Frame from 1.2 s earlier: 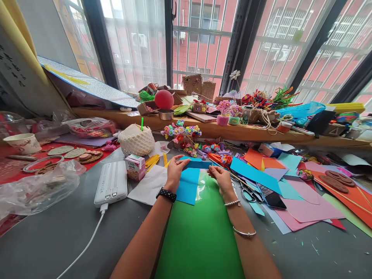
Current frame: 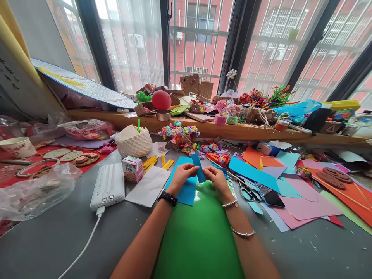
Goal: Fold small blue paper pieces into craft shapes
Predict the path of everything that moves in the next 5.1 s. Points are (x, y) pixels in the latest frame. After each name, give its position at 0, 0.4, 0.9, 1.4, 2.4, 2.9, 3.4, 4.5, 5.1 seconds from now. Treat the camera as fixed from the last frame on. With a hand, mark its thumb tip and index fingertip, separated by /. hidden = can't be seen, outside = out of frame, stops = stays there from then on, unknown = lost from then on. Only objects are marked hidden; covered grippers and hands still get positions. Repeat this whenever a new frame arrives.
small metal scissors: hidden hidden (231, 181) (237, 165) (242, 167) (215, 168) stops
right hand: (203, 170)/(202, 172) (232, 178)/(231, 180) (232, 181)/(231, 182) (239, 168)/(237, 168) (244, 162)/(246, 163) (216, 166)/(218, 166) (206, 172)/(212, 165) (212, 167)/(210, 173) (208, 169)/(206, 171)

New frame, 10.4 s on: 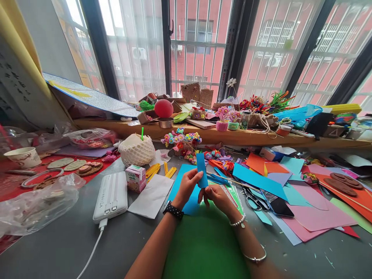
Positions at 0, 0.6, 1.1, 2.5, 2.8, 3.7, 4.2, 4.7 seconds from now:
small metal scissors: (204, 189) (205, 184) (205, 189) (209, 197) stops
right hand: (206, 187)/(200, 205) (205, 187)/(200, 205) (204, 189)/(199, 206) (215, 189)/(199, 210) stops

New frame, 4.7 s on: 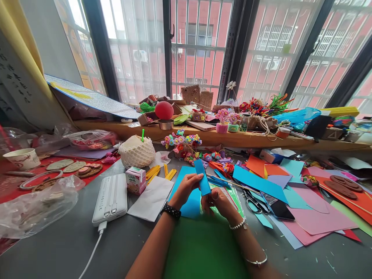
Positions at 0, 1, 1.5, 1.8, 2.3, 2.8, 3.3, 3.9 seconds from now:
small folded blue paper: (202, 177) (204, 183) (208, 190) (206, 192) stops
small metal scissors: (210, 198) (212, 185) (225, 178) (225, 180) (210, 182) (209, 188) stops
left hand: (203, 175)/(197, 184) (206, 180)/(198, 188) (210, 188)/(203, 197) (209, 181)/(204, 187) (205, 176)/(200, 184) stops
right hand: (214, 191)/(201, 211) (218, 188)/(209, 208) (212, 181)/(213, 185) (211, 182)/(211, 185) (213, 189)/(210, 207) (208, 191)/(210, 207) (208, 193)/(214, 203) (208, 192)/(214, 204)

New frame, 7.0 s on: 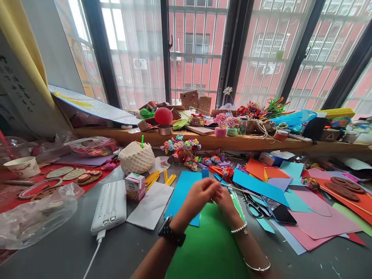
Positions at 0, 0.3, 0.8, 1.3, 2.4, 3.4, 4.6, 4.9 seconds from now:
small folded blue paper: (206, 174) (205, 185) (198, 183) (197, 187) (207, 197) (204, 195) (206, 202) (207, 202)
small metal scissors: hidden (215, 185) (218, 186) (215, 193) hidden hidden hidden hidden
left hand: (222, 189)/(222, 194) (205, 180)/(202, 180) (200, 177)/(199, 176) (200, 179)/(203, 179) (207, 185)/(207, 185) (203, 182)/(202, 185) (209, 189)/(204, 181) (209, 190)/(204, 182)

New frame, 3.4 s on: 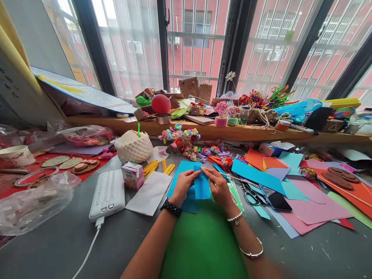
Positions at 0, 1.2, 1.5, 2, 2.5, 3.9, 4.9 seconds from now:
small folded blue paper: (202, 184) (204, 190) (205, 191) (200, 194) (199, 194) (202, 165) (204, 168)
left hand: (201, 171)/(201, 174) (207, 178)/(202, 171) (207, 179)/(202, 171) (209, 181)/(204, 172) (207, 180)/(203, 172) (198, 168)/(191, 164) (202, 174)/(197, 178)
right hand: (211, 180)/(200, 168) (208, 175)/(208, 179) (209, 175)/(208, 178) (209, 175)/(209, 181) (206, 175)/(208, 184) (215, 170)/(217, 173) (206, 181)/(202, 178)

